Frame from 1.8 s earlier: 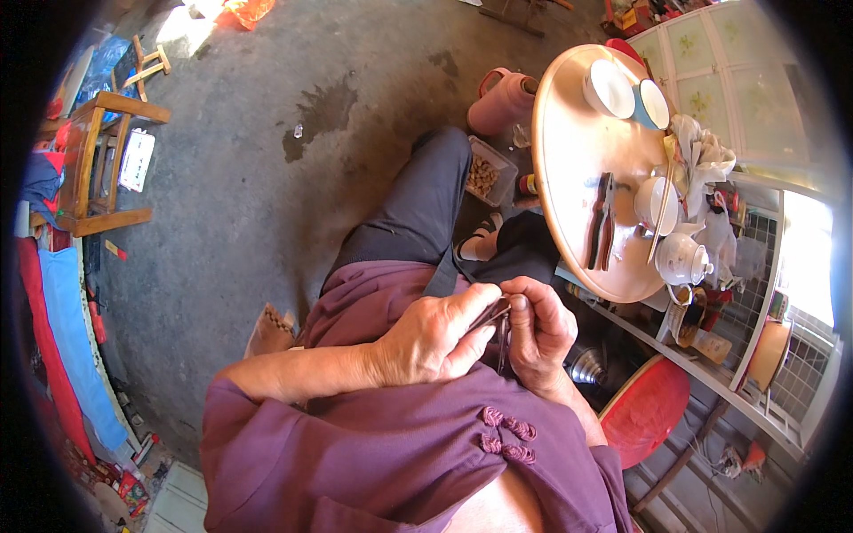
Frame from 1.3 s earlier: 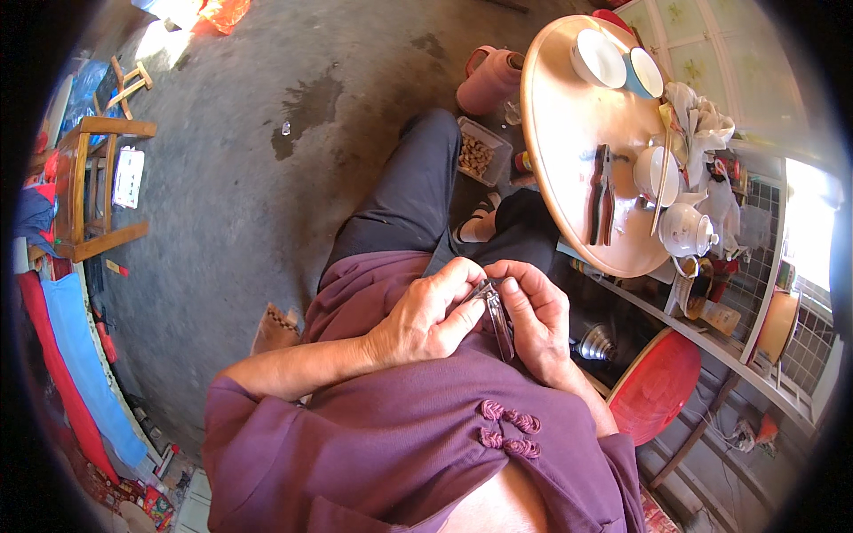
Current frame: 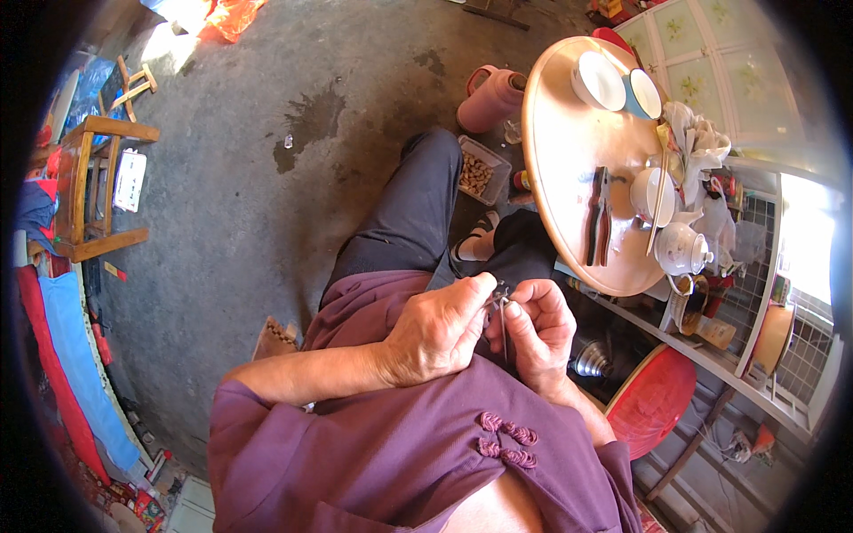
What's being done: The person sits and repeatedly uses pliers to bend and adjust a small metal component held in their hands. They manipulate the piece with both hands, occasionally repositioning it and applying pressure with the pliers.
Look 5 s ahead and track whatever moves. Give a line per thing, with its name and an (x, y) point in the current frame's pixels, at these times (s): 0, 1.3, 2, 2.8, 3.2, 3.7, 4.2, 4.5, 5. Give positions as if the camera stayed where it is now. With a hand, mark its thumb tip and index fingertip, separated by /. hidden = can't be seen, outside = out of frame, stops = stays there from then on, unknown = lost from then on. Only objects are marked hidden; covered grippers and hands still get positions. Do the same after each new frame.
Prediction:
metal nail clipper: (498, 300) (488, 296) (482, 299) (483, 283) (475, 274) (467, 289) (466, 295) (468, 298) (475, 297)
left hand: (480, 307)/(490, 281) (474, 301)/(485, 283) (492, 330)/(488, 279) (483, 325)/(486, 261) (482, 316)/(473, 252) (471, 308)/(475, 261) (464, 313)/(471, 269) (470, 320)/(473, 268) (479, 321)/(477, 263)
right hand: (508, 306)/(514, 295) (499, 301)/(505, 291) (494, 304)/(494, 268) (483, 290)/(494, 268) (475, 279)/(484, 264) (475, 287)/(484, 271) (479, 303)/(484, 279) (480, 305)/(486, 281) (490, 299)/(490, 282)

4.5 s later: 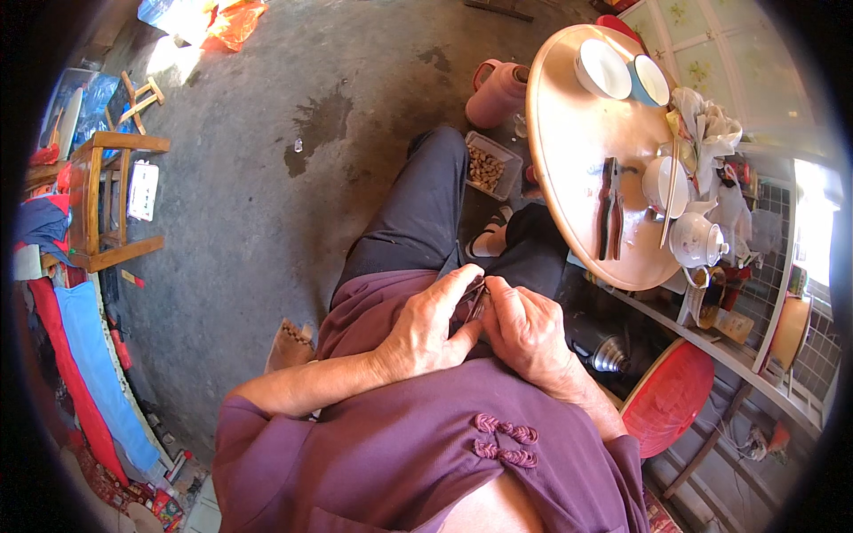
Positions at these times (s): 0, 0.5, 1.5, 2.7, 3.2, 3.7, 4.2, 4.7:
metal nail clipper: (473, 298) (479, 298) (487, 306) (471, 299) (464, 294) (459, 297) (456, 291) (458, 289)
left hand: (476, 320)/(478, 268) (484, 322)/(480, 264) (468, 311)/(469, 278) (458, 311)/(464, 275) (456, 306)/(460, 279) (455, 312)/(457, 274) (449, 308)/(450, 276) (453, 303)/(456, 271)
right hand: (486, 305)/(490, 281) (495, 299)/(494, 282) (499, 310)/(495, 298) (472, 311)/(475, 284) (469, 309)/(472, 284) (468, 301)/(469, 282) stops

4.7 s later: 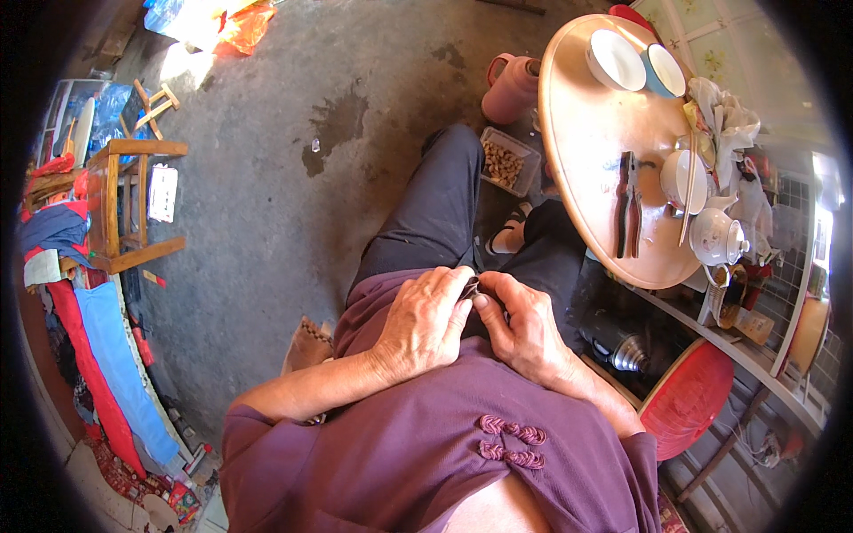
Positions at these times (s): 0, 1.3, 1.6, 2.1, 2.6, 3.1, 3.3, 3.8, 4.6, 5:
metal nail clipper: (469, 289) (458, 296) (455, 294) (450, 290) (455, 294) (457, 289) (459, 283) (453, 290) (408, 255) (421, 263)
left hand: (464, 303)/(467, 271) (459, 307)/(462, 279) (456, 304)/(458, 278) (450, 301)/(449, 280) (459, 311)/(457, 269) (453, 312)/(450, 282) (454, 301)/(447, 286) (449, 289)/(439, 293) (405, 244)/(406, 260) (414, 240)/(413, 256)
right hand: (479, 300)/(483, 280) (472, 310)/(478, 290) (468, 308)/(475, 290) (465, 300)/(472, 288) (475, 291)/(477, 285) (474, 291)/(477, 281) (472, 292)/(477, 282) (504, 270)/(504, 256) (607, 228)/(607, 211) (485, 260)/(449, 241)

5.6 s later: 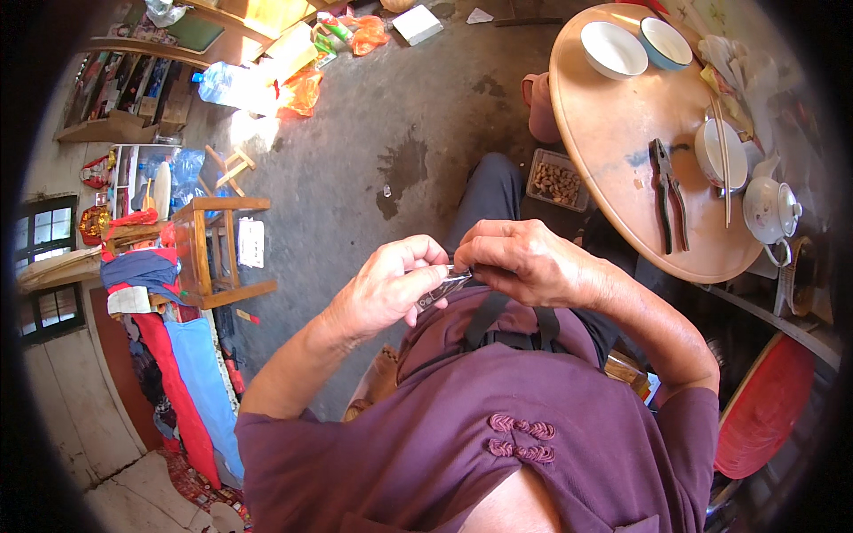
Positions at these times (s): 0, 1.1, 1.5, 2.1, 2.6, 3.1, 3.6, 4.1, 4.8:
metal nail clipper: (444, 286) (450, 296) (451, 291) (455, 286) (448, 299) (455, 282) (460, 271) (441, 281) (429, 268)
left hand: (444, 269)/(449, 274) (450, 271)/(459, 273) (448, 275)/(458, 272) (456, 274)/(459, 267) (466, 263)/(466, 292) (464, 270)/(460, 297) (460, 266)/(460, 289) (445, 258)/(456, 286) (432, 259)/(450, 274)
right hand: (484, 279)/(462, 266) (483, 281)/(470, 274) (484, 276)/(466, 268) (471, 264)/(471, 261) (473, 260)/(467, 258) (469, 258)/(469, 259) (469, 254)/(468, 255) (626, 200)/(627, 187) (658, 224)/(670, 211)

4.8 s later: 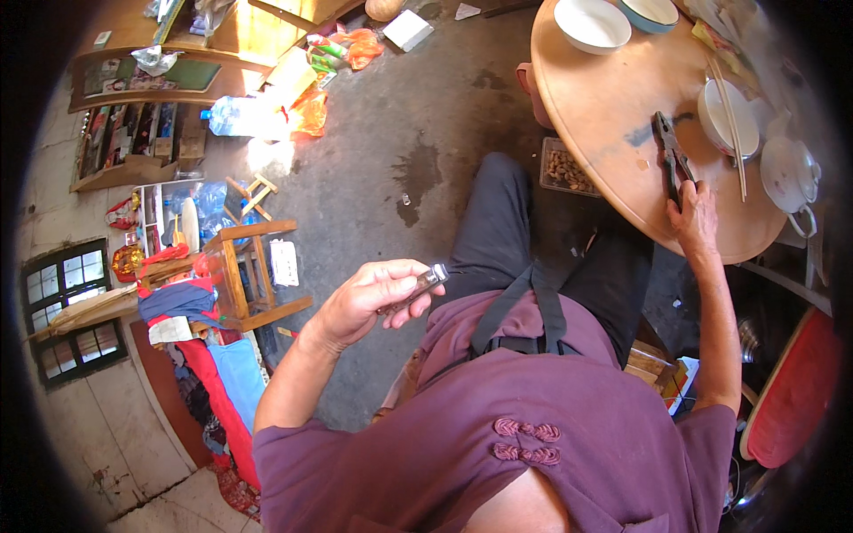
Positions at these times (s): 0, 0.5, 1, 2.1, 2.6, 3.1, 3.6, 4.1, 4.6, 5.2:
metal nail clipper: (416, 288) (402, 292) (390, 287) (406, 279) (409, 280) (406, 281) (417, 298) (415, 296) (416, 293) (422, 291)
pliers with red and black handles: (673, 160) (667, 173) (548, 251) (507, 296) (499, 295) (496, 295) (502, 315) (501, 315) (504, 313) (514, 308)
left hand: (415, 280)/(440, 290) (385, 294)/(414, 291) (374, 289)/(404, 288) (396, 282)/(408, 286) (411, 287)/(415, 290) (413, 292)/(412, 293) (428, 309)/(420, 308) (423, 309)/(423, 308) (427, 308)/(421, 305) (436, 301)/(424, 302)
right hand: (672, 203)/(684, 188) (678, 230)/(670, 212) (597, 311)/(588, 293) (575, 353)/(531, 336) (568, 352)/(526, 330) (564, 341)/(527, 330) (561, 345)/(541, 335) (559, 348)/(531, 331) (560, 349)/(532, 333) (574, 347)/(536, 327)

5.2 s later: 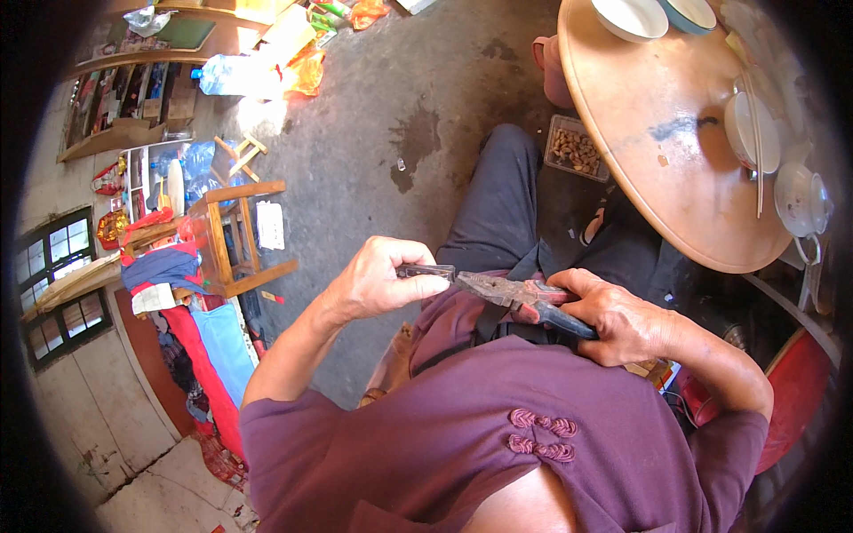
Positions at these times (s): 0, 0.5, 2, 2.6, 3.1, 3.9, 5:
metal nail clipper: (425, 270) (440, 271) (464, 294) (478, 278) (473, 286) (497, 289) (514, 308)
pliers with red and black handles: (526, 298) (525, 225) (478, 234) (493, 218) (492, 223) (526, 229) (551, 242)
left hand: (441, 284)/(427, 283) (451, 286)/(433, 272) (474, 301)/(475, 285) (476, 277)/(484, 276) (478, 297)/(485, 279) (511, 323)/(498, 271) (495, 317)/(516, 279)
right hand: (583, 343)/(545, 319) (526, 298)/(524, 279) (492, 299)/(483, 270) (494, 290)/(495, 268) (496, 292)/(498, 266) (519, 291)/(514, 275) (522, 316)/(534, 301)

